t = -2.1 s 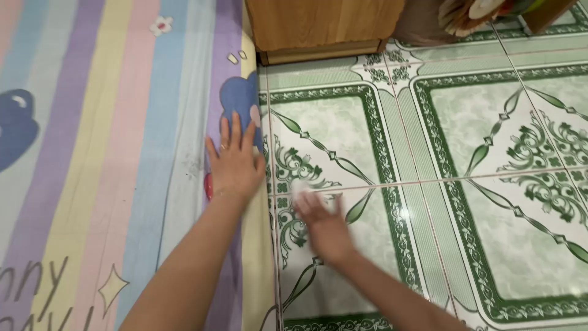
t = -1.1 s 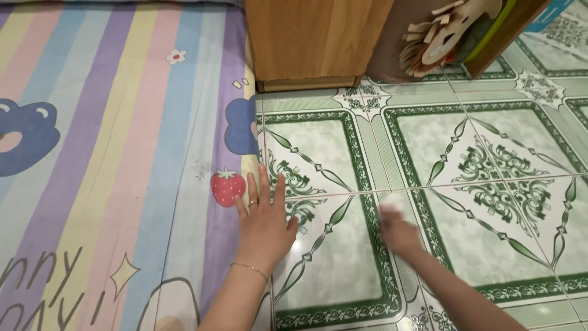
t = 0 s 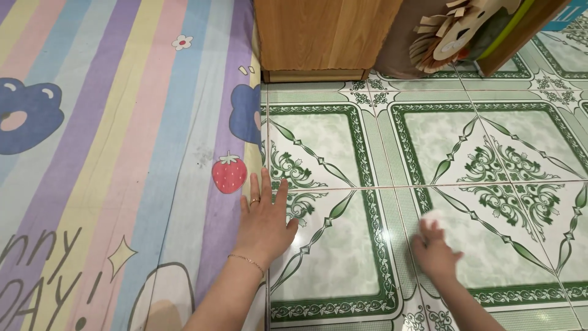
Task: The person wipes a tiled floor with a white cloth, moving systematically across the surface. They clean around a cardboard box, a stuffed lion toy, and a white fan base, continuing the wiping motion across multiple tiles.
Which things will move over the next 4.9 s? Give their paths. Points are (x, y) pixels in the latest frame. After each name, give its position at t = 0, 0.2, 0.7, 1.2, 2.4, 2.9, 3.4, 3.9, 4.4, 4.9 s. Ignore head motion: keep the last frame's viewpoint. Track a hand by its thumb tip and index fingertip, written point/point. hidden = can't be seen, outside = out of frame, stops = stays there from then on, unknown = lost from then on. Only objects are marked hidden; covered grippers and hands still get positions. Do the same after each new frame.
white cloth: (430, 220) (352, 224) (327, 232) (415, 231) (418, 248) (405, 257) (392, 265) (323, 282) (329, 286) (409, 293)
left hand: (295, 219)/(283, 181) (295, 221)/(282, 182) (296, 225)/(285, 189) (298, 222)/(285, 190) (297, 222)/(285, 193) (294, 225)/(284, 196) (292, 224)/(280, 196) (292, 226)/(281, 199) (292, 228)/(282, 202) (295, 230)/(284, 203)
right hand: (416, 235)/(422, 219) (357, 251)/(346, 227) (353, 264)/(319, 237) (405, 256)/(408, 232) (402, 278)/(406, 254) (285, 326)/(268, 306) (397, 305)/(387, 276) (332, 327)/(320, 292) (347, 323)/(326, 301) (395, 320)/(403, 329)

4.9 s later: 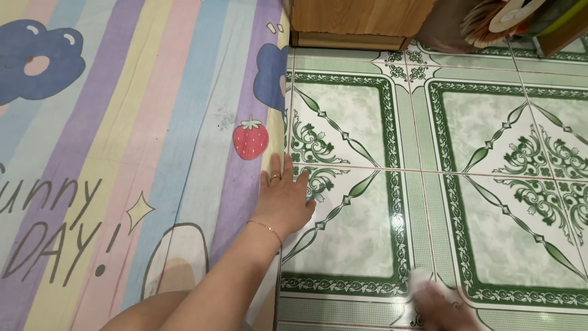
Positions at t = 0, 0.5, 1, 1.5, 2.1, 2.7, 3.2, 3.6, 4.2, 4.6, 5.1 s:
white cloth: (421, 279) (340, 237) outside (549, 223) (523, 217) outside outside outside outside outside outside
left hand: (312, 202)/(304, 173) (309, 204)/(303, 178) (315, 208)/(310, 182) (364, 231)/(368, 192) (428, 218)/(450, 198) (532, 261)/(563, 256) outside (533, 285)/outside (567, 283)/outside (559, 281)/outside (574, 280)/outside
right hand: (403, 302)/(411, 312) (359, 266)/(336, 254) (583, 325)/(587, 317) (522, 236)/(530, 219) (504, 230)/(502, 211) outside/(577, 308) outside outside outside outside outside

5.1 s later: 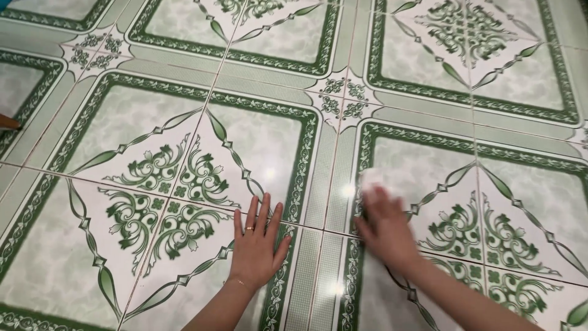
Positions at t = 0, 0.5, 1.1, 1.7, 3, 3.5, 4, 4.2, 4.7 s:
white cloth: (373, 181) (368, 199) (448, 218) (317, 197) (334, 153) (346, 87) (352, 184) (353, 182) (367, 95)
left hand: (290, 237)/(281, 203) (288, 235)/(278, 200) (287, 229)/(277, 198) (300, 196)/(291, 167) (288, 161)/(278, 137) (287, 166)/(277, 142) (295, 155)/(286, 133) (296, 155)/(288, 134) (292, 168)/(282, 144)
right hand: (356, 220)/(361, 194) (371, 232)/(362, 208) (429, 251)/(433, 225) (343, 219)/(318, 207) (358, 176)/(336, 159) (354, 109)/(339, 96) (369, 213)/(349, 193) (371, 209)/(353, 188) (379, 116)/(362, 103)

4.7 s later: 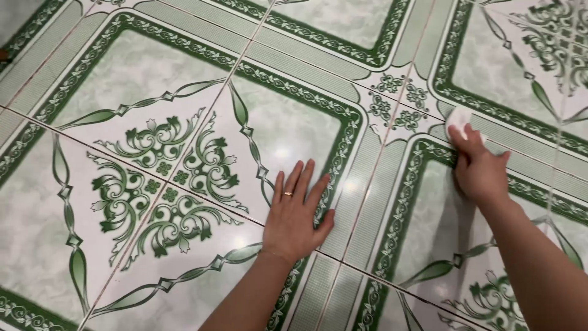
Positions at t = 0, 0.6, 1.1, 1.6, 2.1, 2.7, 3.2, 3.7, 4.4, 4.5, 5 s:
white cloth: (460, 123) (421, 270) (483, 185) (510, 183) (498, 289) (553, 180) (496, 222) (405, 241) (123, 267) (43, 321) (260, 327)
left hand: (333, 211)/(328, 173) (331, 203)/(327, 167) (423, 238)/(427, 204) (433, 240)/(437, 205) (430, 239)/(433, 205) (438, 226)/(440, 193) (435, 184)/(442, 155) (401, 304)/(410, 261) (166, 296)/(172, 258) outside/(94, 290) outside/(297, 330)
right hand: (466, 158)/(448, 132) (432, 319)/(417, 285) (491, 223)/(475, 193) (513, 224)/(497, 192) outside/(490, 301) (543, 207)/(532, 183) (493, 263)/(483, 229) (435, 259)/(434, 220) (399, 329)/(408, 291) outside/(408, 295) outside/(406, 315)

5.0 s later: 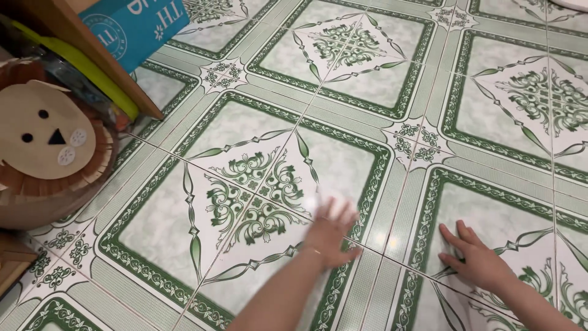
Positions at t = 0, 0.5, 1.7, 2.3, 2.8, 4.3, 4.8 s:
white cloth: (336, 204) (301, 192) (403, 171) (394, 150) (363, 189) (409, 181) (290, 129)
left hand: (366, 251)/(360, 214) (325, 225)/(316, 196) (419, 210)/(418, 185) (414, 186)/(410, 161) (379, 227)/(379, 202) (437, 222)/(430, 199) (316, 149)/(306, 133)
right hand: (442, 256)/(441, 226) (446, 261)/(445, 230) (431, 200)/(438, 178) (427, 203)/(435, 181) (427, 206)/(435, 187) (429, 221)/(439, 197) (429, 215)/(438, 195)

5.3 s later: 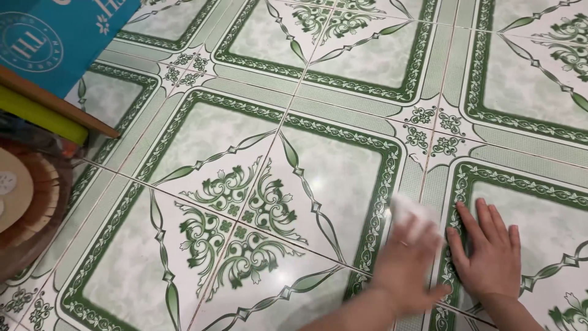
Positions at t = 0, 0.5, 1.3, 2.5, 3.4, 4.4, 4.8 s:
white cloth: (411, 211) (256, 182) (428, 239) (346, 200) outside (197, 223) (257, 194)
left hand: (451, 289)/(438, 237) (286, 213)/(277, 187) (467, 317)/(454, 263) (396, 257)/(370, 209) outside/(152, 323) (241, 244)/(222, 216) (293, 227)/(283, 198)
right hand: (451, 233)/(460, 205) (451, 233)/(459, 204) (449, 228)/(457, 199) (450, 226)/(457, 197) (469, 223)/(466, 196) (347, 214)/(339, 186) (324, 182)/(304, 162)

